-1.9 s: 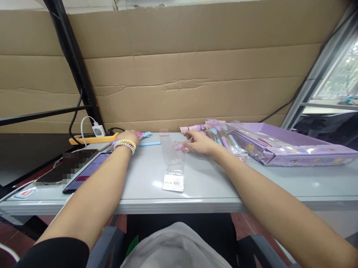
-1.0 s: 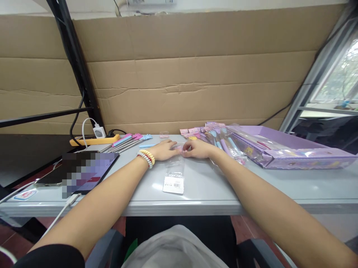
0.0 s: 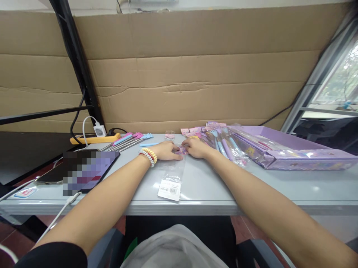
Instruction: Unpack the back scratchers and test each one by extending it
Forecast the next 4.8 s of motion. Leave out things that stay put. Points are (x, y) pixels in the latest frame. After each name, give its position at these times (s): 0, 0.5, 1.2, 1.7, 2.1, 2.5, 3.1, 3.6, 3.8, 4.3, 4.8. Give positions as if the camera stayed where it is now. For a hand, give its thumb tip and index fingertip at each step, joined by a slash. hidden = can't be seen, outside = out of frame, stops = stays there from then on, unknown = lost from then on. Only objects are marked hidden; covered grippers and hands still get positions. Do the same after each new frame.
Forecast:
clear plastic sleeve with pink header: (168, 159) (168, 159) (167, 156) (163, 160) (162, 167) (163, 174) (172, 180) (174, 182) (178, 181) (176, 178) (186, 162)
left hand: (184, 159)/(180, 153) (164, 146)/(163, 147) (172, 154)/(168, 147) (171, 149)/(166, 150) (171, 161)/(170, 142) (177, 152)/(171, 136) (172, 152)/(172, 151) (169, 140)/(170, 142) (166, 136)/(168, 137) (166, 133)/(167, 134) (165, 129)/(162, 124)
right hand: (188, 149)/(181, 146) (178, 153)/(180, 147) (178, 154)/(180, 142) (179, 155)/(180, 144) (178, 154)/(179, 148) (179, 155)/(179, 148) (179, 154)/(180, 148) (177, 149)/(179, 145) (177, 143)/(177, 145) (175, 153)/(173, 151) (177, 147)/(178, 148)

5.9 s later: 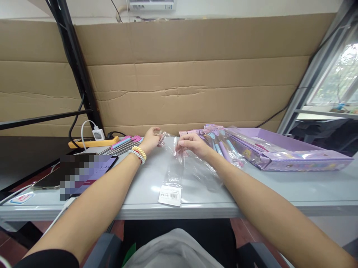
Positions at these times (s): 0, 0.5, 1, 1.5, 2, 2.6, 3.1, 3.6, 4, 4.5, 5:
clear plastic sleeve with pink header: (191, 163) (193, 198) (199, 195) (175, 190) (163, 192) (172, 181) (184, 187) (180, 189) (174, 190) (183, 198) (198, 200)
left hand: (163, 136)/(161, 130) (174, 142)/(172, 137) (175, 141)/(173, 137) (183, 155)/(182, 147) (183, 155)/(183, 152) (169, 147)/(171, 144) (171, 137)/(168, 143) (172, 141)/(171, 142) (173, 138)/(169, 146) (176, 142)/(173, 151) (176, 141)/(174, 150)
right hand: (179, 144)/(179, 149) (172, 151)/(173, 148) (178, 149)/(175, 146) (176, 146)/(179, 147) (177, 145)/(181, 145) (184, 132)/(189, 136) (184, 141)/(185, 142) (183, 143)/(182, 140) (176, 144)/(178, 145) (175, 152)/(176, 151) (175, 152)/(179, 153)

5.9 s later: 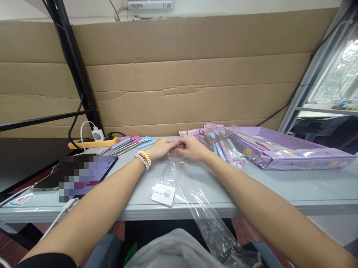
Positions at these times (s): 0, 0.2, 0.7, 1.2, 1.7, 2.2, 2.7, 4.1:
clear plastic sleeve with pink header: (199, 203) (200, 204) (198, 204) (200, 206) (200, 206) (200, 206) (200, 205) (181, 196)
left hand: (180, 143)/(177, 152) (180, 143)/(176, 153) (180, 146)/(175, 155) (179, 147)/(175, 155) (180, 147)/(176, 155) (179, 147)/(175, 155) (181, 146)/(177, 155) (182, 147)/(185, 144)
right hand: (178, 150)/(178, 151) (178, 150)/(179, 151) (178, 152)/(181, 153) (178, 153)/(182, 154) (179, 153)/(182, 154) (180, 153)/(182, 154) (180, 151)/(181, 153) (181, 140)/(184, 142)

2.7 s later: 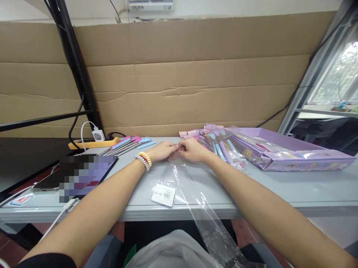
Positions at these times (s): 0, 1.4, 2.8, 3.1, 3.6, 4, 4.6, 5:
clear plastic sleeve with pink header: (200, 206) (181, 197) (159, 172) (161, 165) (160, 166) (160, 166) (161, 171) (169, 170)
clear plastic sleeve with white barcode label: (171, 178) (171, 178) (171, 178) (171, 178) (171, 178) (171, 178) (187, 180) (194, 180)
left hand: (181, 146)/(177, 155) (182, 148)/(185, 144) (183, 155)/(184, 150) (181, 151)/(178, 153) (179, 142)/(177, 149) (175, 144)/(176, 147) (173, 144)/(171, 152) (174, 145)/(172, 152)
right hand: (180, 152)/(181, 154) (181, 141)/(184, 143) (188, 138)/(187, 139) (192, 136)/(189, 136) (189, 140)/(187, 140) (184, 140)/(186, 140) (179, 139)/(181, 135) (177, 144)/(179, 139)

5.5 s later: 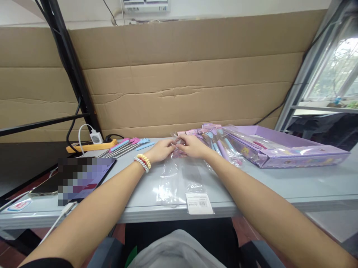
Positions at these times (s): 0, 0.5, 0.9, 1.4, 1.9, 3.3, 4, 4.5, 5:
clear plastic sleeve with pink header: (170, 172) (157, 172) (158, 171) (156, 179) (167, 158) (187, 122) (213, 125) (227, 126) (220, 135)
left hand: (176, 146)/(177, 150) (172, 143)/(169, 149) (177, 141)/(169, 150) (178, 142)/(173, 150) (182, 152)/(178, 152) (186, 156)/(185, 154) (186, 163)/(185, 155) (187, 170)/(182, 158) (185, 167)/(179, 162)
right hand: (177, 146)/(176, 144) (177, 148)/(175, 135) (176, 144)/(181, 127) (177, 144)/(178, 140) (188, 131)/(188, 132) (175, 143)/(184, 142) unknown

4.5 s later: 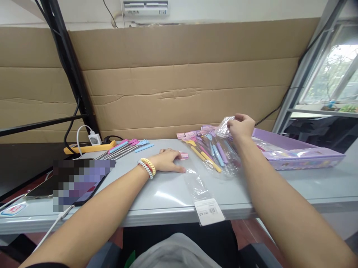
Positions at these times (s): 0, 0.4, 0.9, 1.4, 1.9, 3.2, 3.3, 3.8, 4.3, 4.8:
clear plastic sleeve with pink header: (227, 128) (219, 137) (206, 153) (190, 167) (179, 155) (245, 136) (246, 137) (247, 140) stops
clear plastic sleeve with white barcode label: (199, 187) (199, 186) (192, 180) (189, 178) (189, 178) (189, 178) (189, 178) (189, 178) (189, 178) (193, 177)
left hand: (187, 172)/(182, 160) (185, 169)/(179, 164) (177, 154)/(173, 159) (167, 154)/(162, 154) (168, 154)/(164, 158) (169, 157)/(167, 159) (169, 156)/(166, 158) (175, 159)/(176, 159) (175, 160)/(175, 160) (177, 161)/(176, 154)

